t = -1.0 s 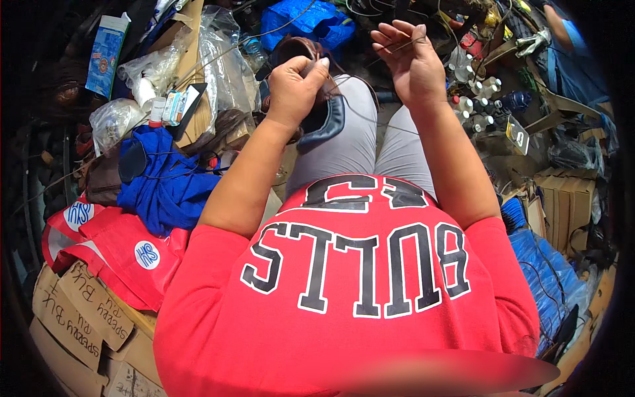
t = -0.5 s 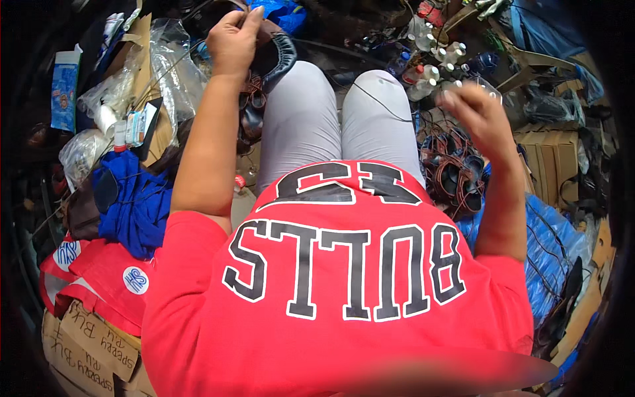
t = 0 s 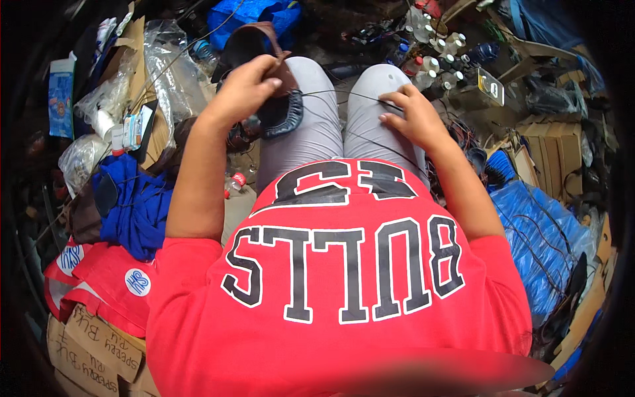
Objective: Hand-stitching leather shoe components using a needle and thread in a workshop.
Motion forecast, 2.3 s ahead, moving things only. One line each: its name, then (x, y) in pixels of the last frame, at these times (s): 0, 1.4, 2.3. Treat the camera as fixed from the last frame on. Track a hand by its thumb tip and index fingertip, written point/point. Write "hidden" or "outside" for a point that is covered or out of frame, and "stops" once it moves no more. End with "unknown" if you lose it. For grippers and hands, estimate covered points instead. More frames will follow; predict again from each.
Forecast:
brown and navy leather shoe: (266, 81) (268, 86) (283, 95)
dark stitching thread with needle: (359, 95) (313, 103) (331, 108)
left hand: (275, 78)/(275, 66) (274, 96)/(263, 91) (289, 88)/(307, 76)
right hand: (389, 115)/(389, 100) (313, 91)/(308, 85) (322, 89)/(318, 86)

